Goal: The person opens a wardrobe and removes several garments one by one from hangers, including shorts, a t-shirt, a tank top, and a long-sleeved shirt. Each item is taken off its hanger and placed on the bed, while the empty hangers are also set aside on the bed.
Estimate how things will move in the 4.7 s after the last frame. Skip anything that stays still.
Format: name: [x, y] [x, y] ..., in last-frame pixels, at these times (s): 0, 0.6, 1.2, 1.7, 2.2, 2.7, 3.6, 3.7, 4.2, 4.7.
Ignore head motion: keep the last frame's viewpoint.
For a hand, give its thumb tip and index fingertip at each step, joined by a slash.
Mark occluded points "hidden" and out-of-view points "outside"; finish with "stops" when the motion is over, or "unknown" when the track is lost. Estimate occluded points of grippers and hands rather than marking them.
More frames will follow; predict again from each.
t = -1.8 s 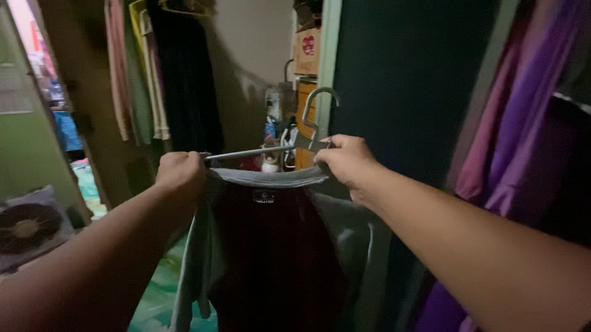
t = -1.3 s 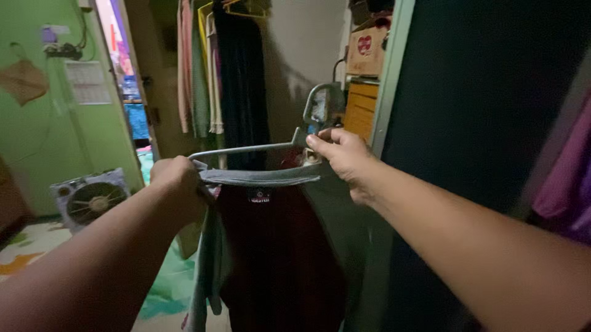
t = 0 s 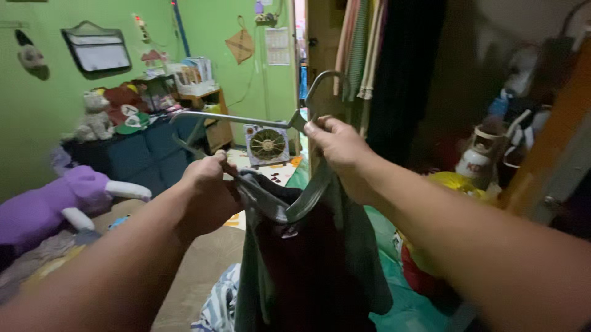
maroon shirt with gray sleeves: [309, 267] [229, 272] [209, 282] [189, 280] [242, 254] [240, 254] [249, 320] stops
gray plastic hanger: [282, 143] [148, 147] [82, 182] [57, 219] [6, 282] [68, 263] [103, 265] [104, 260] [78, 310] outside
left hand: [227, 153]/[241, 164] [76, 182]/[99, 175] [20, 226]/[47, 211] outside/[13, 228] outside [56, 215]/[74, 223] [29, 227]/[50, 234] [18, 238]/[36, 246] outside outside
right hand: [304, 123]/[300, 127] [244, 209]/[233, 181] [218, 197]/[222, 199] [184, 184]/[174, 193] [211, 159]/[205, 162] [214, 161]/[212, 165] [194, 194]/[208, 192] [183, 203]/[190, 208] [114, 270]/[120, 278] outside/[78, 314]

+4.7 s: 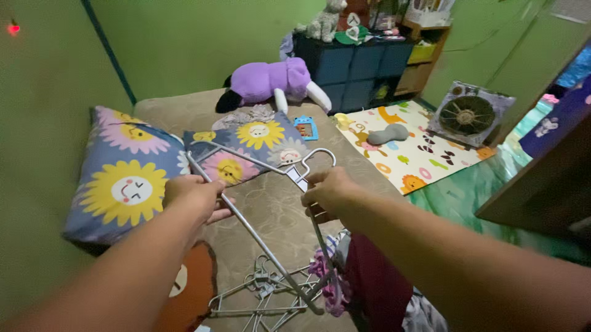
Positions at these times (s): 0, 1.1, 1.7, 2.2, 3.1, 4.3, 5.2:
gray plastic hanger: [272, 203] [275, 265] [275, 265] [275, 265] hidden hidden hidden
left hand: [222, 185]/[221, 184] [242, 180]/[238, 182] [302, 160]/[298, 158] [403, 143]/[400, 144] outside unknown
right hand: [303, 200]/[303, 185] [308, 189]/[311, 184] [364, 175]/[361, 176] [502, 167]/[493, 170] outside unknown

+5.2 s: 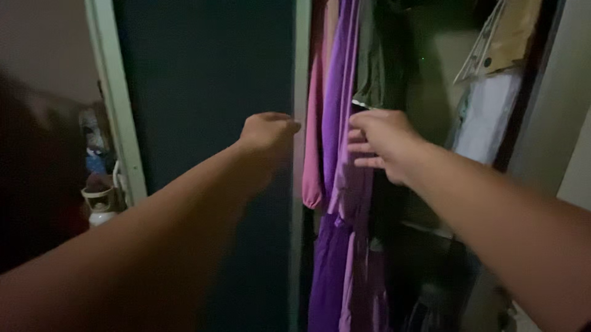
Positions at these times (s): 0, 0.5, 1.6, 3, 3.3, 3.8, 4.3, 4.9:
dark green shirt with white trim: [379, 60] [379, 60] [384, 55] [401, 47] [397, 61] [392, 86] [369, 134] [302, 224]
gray plastic hanger: hidden hidden hidden outside outside outside [408, 18] [355, 73]
left hand: [296, 124]/[295, 119] [356, 71]/[356, 69] outside outside outside [378, 6]/[385, 20] [342, 28]/[356, 53] [228, 67]/[253, 89]
right hand: [352, 121]/[348, 123] [390, 68]/[389, 69] outside outside outside outside [407, 19]/[402, 12] [363, 89]/[364, 75]

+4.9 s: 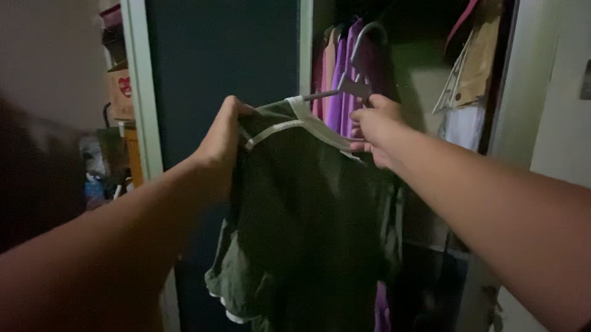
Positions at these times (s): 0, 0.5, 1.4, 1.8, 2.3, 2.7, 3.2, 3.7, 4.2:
dark green shirt with white trim: [309, 226] [260, 256] [195, 300] outside outside outside hidden hidden hidden
gray plastic hanger: [346, 103] [283, 130] [185, 176] [148, 206] [20, 238] outside hidden hidden hidden
left hand: [247, 101]/[262, 117] [157, 142]/[169, 155] [100, 199]/[51, 216] outside outside unknown
right hand: [353, 115]/[354, 104] [298, 132]/[303, 134] [194, 171]/[193, 176] [173, 203]/[167, 205] [68, 225]/[61, 231] outside unknown

